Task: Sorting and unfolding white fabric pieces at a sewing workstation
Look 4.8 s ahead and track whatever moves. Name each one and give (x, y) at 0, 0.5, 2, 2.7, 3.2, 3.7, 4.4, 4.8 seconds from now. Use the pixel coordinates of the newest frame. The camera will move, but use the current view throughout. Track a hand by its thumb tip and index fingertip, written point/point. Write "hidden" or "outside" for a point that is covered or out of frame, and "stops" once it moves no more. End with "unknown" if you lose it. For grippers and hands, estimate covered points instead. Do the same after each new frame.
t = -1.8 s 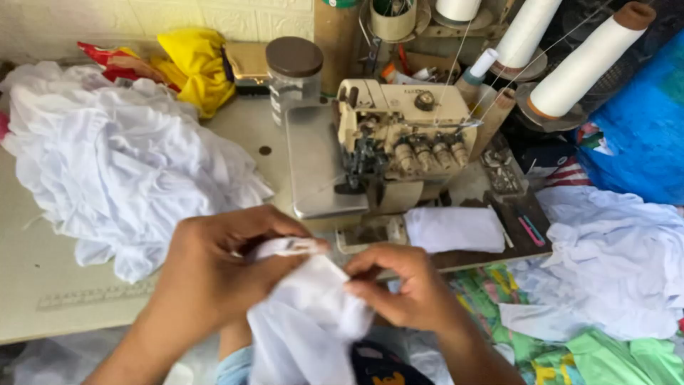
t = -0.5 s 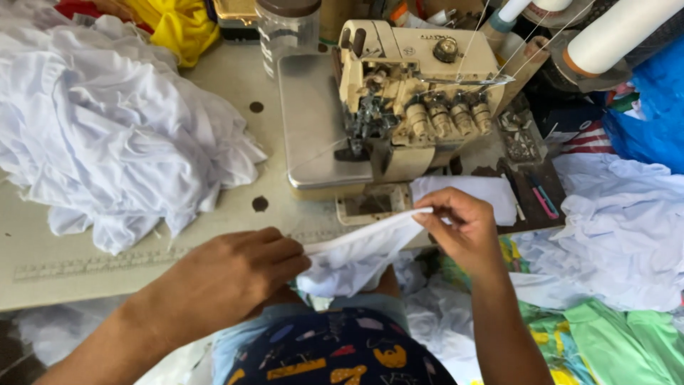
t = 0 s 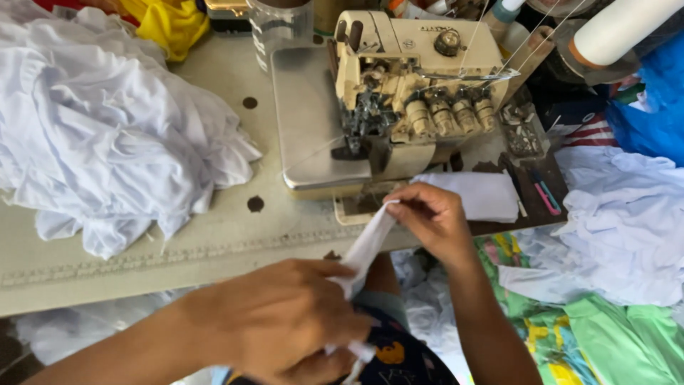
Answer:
small white garment with cuffs: (361, 262) (344, 257) (332, 214) (333, 242) (330, 234) (335, 238) (334, 228) (352, 253)
left hand: (354, 356)/(343, 349) (369, 219)/(359, 214) (323, 257)/(317, 244) (297, 303)/(287, 304) (329, 320)/(328, 296) (351, 328)/(348, 304) (363, 298)/(359, 274) (371, 205)/(366, 175)
right hand: (390, 207)/(388, 202) (385, 217)/(379, 213) (387, 219)/(391, 225) (386, 323)/(387, 316) (386, 275)/(387, 262) (372, 273)/(372, 268) (370, 282)/(368, 278) (369, 281)/(368, 280)

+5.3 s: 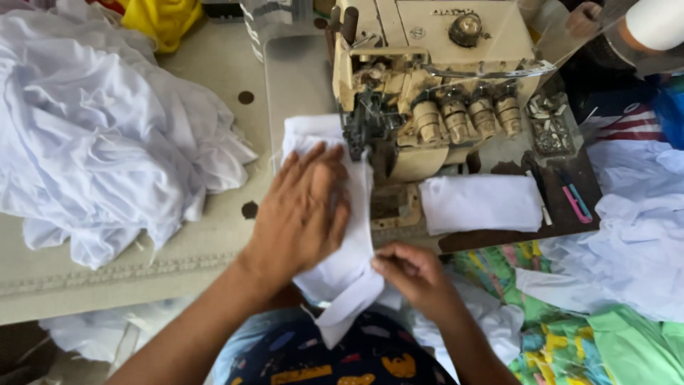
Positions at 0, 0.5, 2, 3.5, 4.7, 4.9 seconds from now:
small white garment with cuffs: (347, 241) (324, 186) (340, 196) (307, 112) (315, 264) (320, 305)
left hand: (344, 202)/(341, 169) (305, 109)/(319, 89) (376, 244)/(389, 286) (252, 92)/(242, 79) (274, 259)/(274, 239) (330, 366)/(330, 370)
right hand: (375, 265)/(373, 264) (368, 166)/(366, 178) (466, 258)/(467, 222) (372, 182)/(365, 168) (367, 258)/(371, 213) (347, 289)/(296, 243)

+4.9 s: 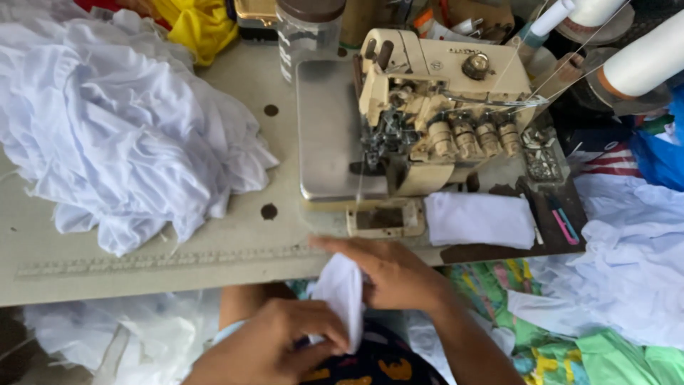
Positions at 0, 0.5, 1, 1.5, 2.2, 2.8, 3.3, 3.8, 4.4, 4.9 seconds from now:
small white garment with cuffs: (340, 294) (427, 235) hidden hidden hidden hidden hidden hidden hidden hidden
small white garment with cuffs: hidden hidden hidden (18, 58) (353, 343) (378, 294) (379, 298) (368, 272) (348, 240) (346, 231)
left hand: (345, 351)/(344, 357) (248, 245)/(250, 219) (53, 140)/(47, 135) outside/(8, 31) (276, 315)/(288, 299) (312, 299)/(332, 285) outside/(349, 377) (386, 258)/(382, 246) (348, 182)/(328, 180) (345, 158)/(328, 154)
right hand: (358, 288)/(316, 241) (452, 227)/(452, 206) (522, 358)/(495, 322) (507, 319)/(498, 283) (434, 292)/(434, 278) (446, 270)/(442, 261) (413, 246)/(411, 241) (402, 246)/(392, 243) (381, 179)/(382, 173) (389, 167)/(399, 171)

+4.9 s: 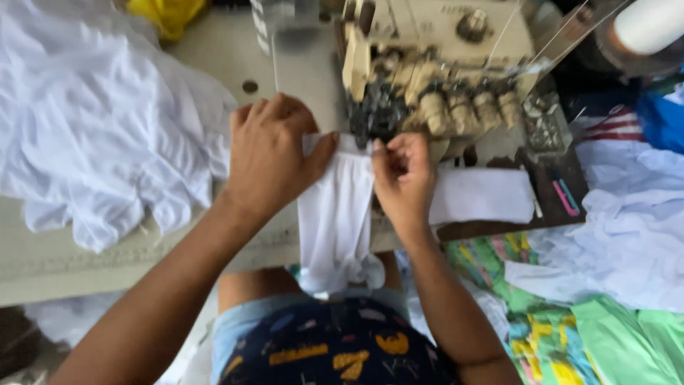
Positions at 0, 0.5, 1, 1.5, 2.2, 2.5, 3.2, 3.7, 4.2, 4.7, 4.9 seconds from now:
small white garment with cuffs: (338, 216) (339, 212) (341, 216) (340, 241) (348, 237) (347, 229) (333, 198) (329, 168) stops
left hand: (332, 138)/(313, 134) (335, 283)/(333, 275) (333, 282)/(329, 270) (341, 370)/(352, 363) (302, 215)/(295, 214) (323, 244)/(305, 218) (305, 185)/(308, 158) (305, 156)/(281, 114) (297, 240)/(308, 216) (328, 229)/(278, 204) (315, 244)/(282, 216)
right hand: (382, 145)/(393, 148) (354, 276)/(362, 263) (366, 282)/(367, 279) (370, 286)/(369, 282) (388, 294)/(386, 289) (389, 295)/(391, 295) (381, 236)/(376, 233) (382, 163)/(382, 175) (397, 249)/(398, 237) (386, 256)/(384, 236) (391, 267)/(389, 256)

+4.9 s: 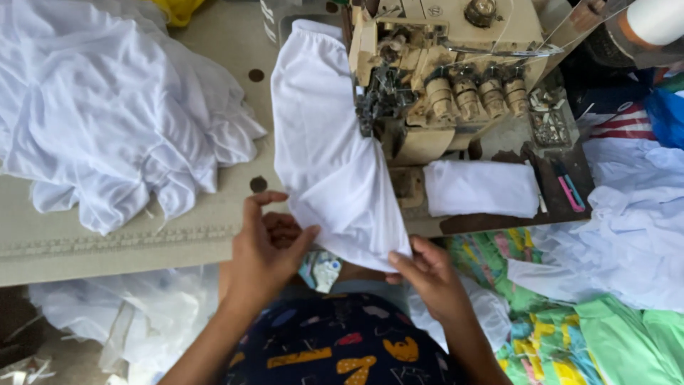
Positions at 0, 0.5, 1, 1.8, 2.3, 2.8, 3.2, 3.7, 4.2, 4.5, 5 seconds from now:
small white garment with cuffs: (331, 158) (337, 161) (340, 161) (340, 160) (329, 117) (297, 72) (310, 199) (372, 252) hidden hidden hidden
small white garment with cuffs: hidden hidden hidden hidden hidden hidden hidden hidden hidden (301, 220) (321, 303)
left hand: (315, 230)/(283, 201) (384, 301)/(414, 281) (385, 223)/(398, 256) (297, 170)/(325, 161) (300, 103)/(306, 77) (242, 72)/(242, 45) (322, 265)/(345, 252) (200, 191)/(204, 168) (191, 124)/(187, 117) (307, 176)/(302, 187) (353, 255)/(356, 251)
right hand: (391, 258)/(389, 247) (413, 283)/(418, 253) (454, 258)/(468, 234) (402, 287)/(401, 283) (380, 226)/(379, 216) (384, 175)/(382, 159) (365, 225)/(357, 187) (485, 247)/(488, 214) unknown

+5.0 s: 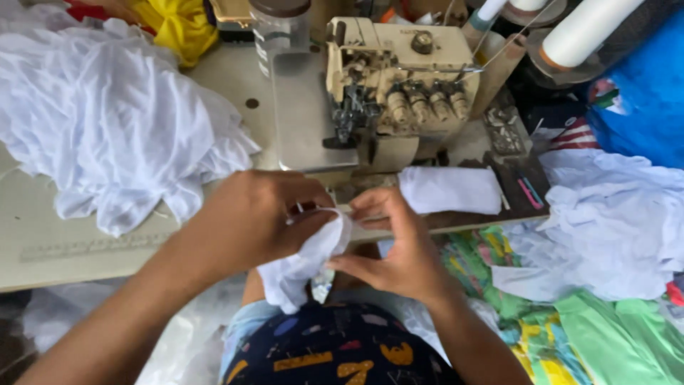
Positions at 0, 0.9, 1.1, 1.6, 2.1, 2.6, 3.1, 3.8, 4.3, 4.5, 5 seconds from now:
small white garment with cuffs: (305, 262) (342, 257) (367, 269) (343, 260) (353, 288) (341, 278) (350, 246) (323, 206) (325, 195) (326, 202) (326, 206)
left hand: (327, 217)/(330, 216) (278, 237)/(289, 223) (260, 295)/(311, 282) (298, 246)/(289, 246) (272, 298)/(288, 293) (359, 273)/(377, 272) (355, 219)/(358, 219) (321, 146)/(302, 147) (336, 245)/(332, 225) (331, 262)/(327, 257) (337, 277)/(343, 274)
right hand: (336, 252)/(356, 207) (421, 236)/(408, 214) (488, 247)/(479, 233) (413, 215)/(427, 208) (439, 210)/(442, 202) (375, 226)/(375, 220) (370, 232)/(369, 219) (355, 148)/(357, 145) (363, 198)/(369, 191) (355, 241)/(358, 232) (365, 255)/(365, 245)

